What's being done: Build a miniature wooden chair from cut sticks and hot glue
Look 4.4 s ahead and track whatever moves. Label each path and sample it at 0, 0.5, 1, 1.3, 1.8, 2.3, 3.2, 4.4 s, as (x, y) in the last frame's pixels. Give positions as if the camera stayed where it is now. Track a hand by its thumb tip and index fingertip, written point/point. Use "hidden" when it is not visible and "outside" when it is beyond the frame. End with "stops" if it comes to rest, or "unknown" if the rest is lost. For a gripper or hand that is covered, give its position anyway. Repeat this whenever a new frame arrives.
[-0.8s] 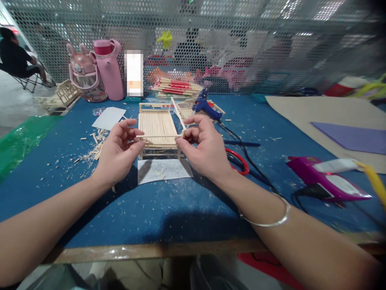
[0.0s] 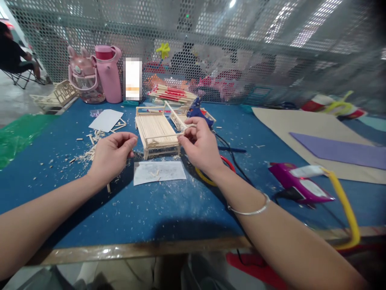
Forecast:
miniature wooden stick chair frame: (157, 132) (157, 132) (157, 132) (157, 132) (157, 132) (157, 132) (171, 131) (160, 143)
short wooden stick piece: (157, 172) (156, 168) (155, 165) (154, 162) (156, 161) (156, 163) (175, 137) (159, 149)
left hand: (137, 140)/(139, 141) (142, 150)/(134, 155) (146, 155)/(141, 162) (157, 163)/(155, 175) (154, 164)/(152, 173) (153, 163)/(152, 167) (169, 143)/(159, 150) (159, 154)/(155, 142)
right hand: (179, 138)/(183, 125) (161, 173)/(154, 174) (162, 162)/(163, 168) (158, 163)/(154, 167) (157, 162)/(156, 161) (161, 164)/(161, 166) (192, 140)/(190, 142) (165, 149)/(165, 156)

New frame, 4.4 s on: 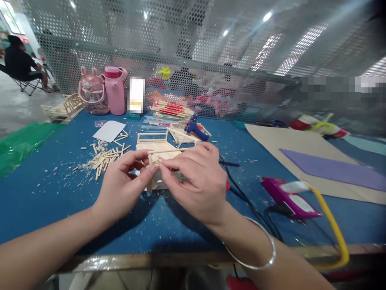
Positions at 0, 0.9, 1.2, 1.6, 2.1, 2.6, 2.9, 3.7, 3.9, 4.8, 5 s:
miniature wooden stick chair frame: (160, 156) (165, 146) (164, 150) (164, 154) (163, 146) (162, 143) (164, 143) (166, 145) (166, 143) (165, 142) (169, 135)
left hand: (158, 166)/(155, 155) (164, 170)/(155, 161) (142, 146)/(149, 151) (151, 155)/(153, 157) (154, 153)/(153, 159) (154, 160)/(152, 161) (155, 163)/(157, 156) (159, 170)/(156, 153) (158, 168)/(155, 153) (157, 166)/(154, 153) (156, 152)/(156, 142)
right hand: (164, 163)/(164, 169) (172, 134)/(173, 139) (155, 144)/(160, 151) (145, 147)/(149, 152) (156, 171)/(165, 173) (156, 172)/(164, 171) (156, 169)/(164, 172) (169, 178)/(169, 172) (170, 176)/(168, 171) (175, 159)/(171, 164) (189, 145)/(189, 149)

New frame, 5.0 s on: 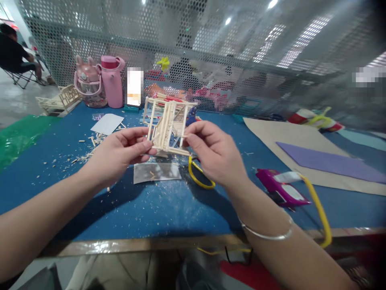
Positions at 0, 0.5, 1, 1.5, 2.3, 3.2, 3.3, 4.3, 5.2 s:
miniature wooden stick chair frame: (168, 126) (156, 133) stops
left hand: (155, 142)/(154, 133) (141, 133)/(147, 136) (162, 167)/(160, 171) (151, 170)/(147, 173) (141, 170)/(143, 171) (157, 170)/(157, 172) (157, 168)/(157, 172) (160, 177)/(160, 176) (160, 179)/(156, 176)
right hand: (187, 134)/(187, 138) (166, 157)/(166, 162) (164, 161)/(162, 166) (156, 173)/(154, 172) (152, 169)/(152, 172) (160, 162)/(162, 170) (160, 159)/(163, 169) (162, 171)/(163, 174) (164, 169)/(165, 172)

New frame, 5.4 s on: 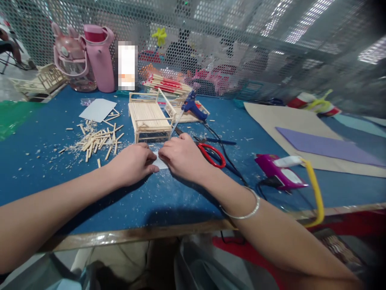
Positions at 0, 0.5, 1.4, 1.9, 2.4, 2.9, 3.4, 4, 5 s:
miniature wooden stick chair frame: (150, 117) (150, 117) (150, 117) (150, 117) (150, 117) (150, 117) (150, 117) (159, 124) (152, 126)
short wooden stick piece: hidden hidden (161, 157) hidden hidden hidden hidden hidden (169, 118)
left hand: (158, 167)/(155, 164) (158, 167)/(151, 167) (162, 152)/(157, 165) (154, 167)/(160, 149) (154, 164)/(161, 148) (154, 163)/(162, 146) (144, 112)/(145, 112) (145, 132)/(140, 123) (135, 125)/(142, 112)
right hand: (162, 156)/(163, 160) (168, 145)/(166, 150) (160, 157)/(158, 156) (162, 157)/(164, 161) (162, 157)/(163, 160) (165, 157)/(166, 162) (184, 121)/(180, 126) (190, 93)/(186, 103) (173, 108)/(169, 119)

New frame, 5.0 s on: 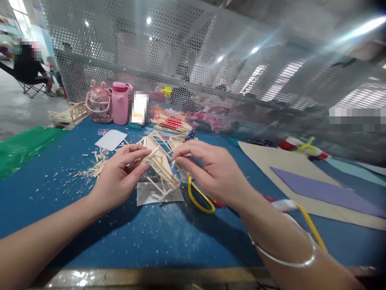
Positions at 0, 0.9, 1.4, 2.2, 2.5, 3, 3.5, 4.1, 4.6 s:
miniature wooden stick chair frame: (158, 161) (158, 164) (157, 164) (157, 164) (158, 164) (157, 159) (166, 156) stops
short wooden stick piece: (174, 162) (159, 152) (158, 152) hidden hidden hidden hidden hidden hidden
left hand: (146, 163)/(152, 152) (148, 162)/(153, 154) (148, 163)/(154, 154) (149, 164)/(154, 154) (149, 164)/(152, 156) (145, 159)/(144, 152) (153, 171)/(146, 148) (149, 164)/(148, 153) (153, 166)/(146, 150)
right hand: (177, 157)/(174, 163) (162, 151)/(164, 158) (164, 152)/(163, 158) (155, 152)/(158, 136) (155, 146)/(157, 130) (165, 166)/(168, 165) (172, 144)/(179, 150) (168, 141)/(176, 150) (167, 141)/(177, 150)

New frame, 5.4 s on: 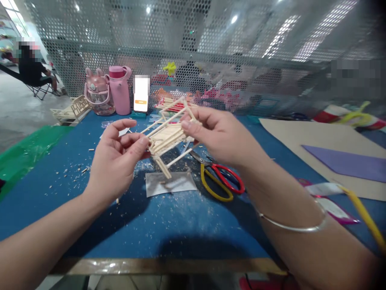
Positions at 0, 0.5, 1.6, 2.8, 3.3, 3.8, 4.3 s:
miniature wooden stick chair frame: (168, 137) (180, 161) (177, 162) (177, 163) (177, 164) (175, 163) (183, 162)
short wooden stick piece: hidden hidden (168, 163) (170, 167) (168, 164) (198, 157) (248, 144)
left hand: (150, 137)/(137, 125) (169, 155)/(162, 137) (168, 164)/(158, 147) (168, 164)/(154, 147) (171, 168)/(157, 148) (167, 163)/(157, 149) (174, 171)/(177, 165)
right hand: (176, 125)/(183, 133) (187, 162)/(178, 134) (175, 166)/(172, 162) (176, 167)/(171, 167) (173, 161)/(168, 162) (170, 159)/(165, 159) (254, 141)/(231, 148)

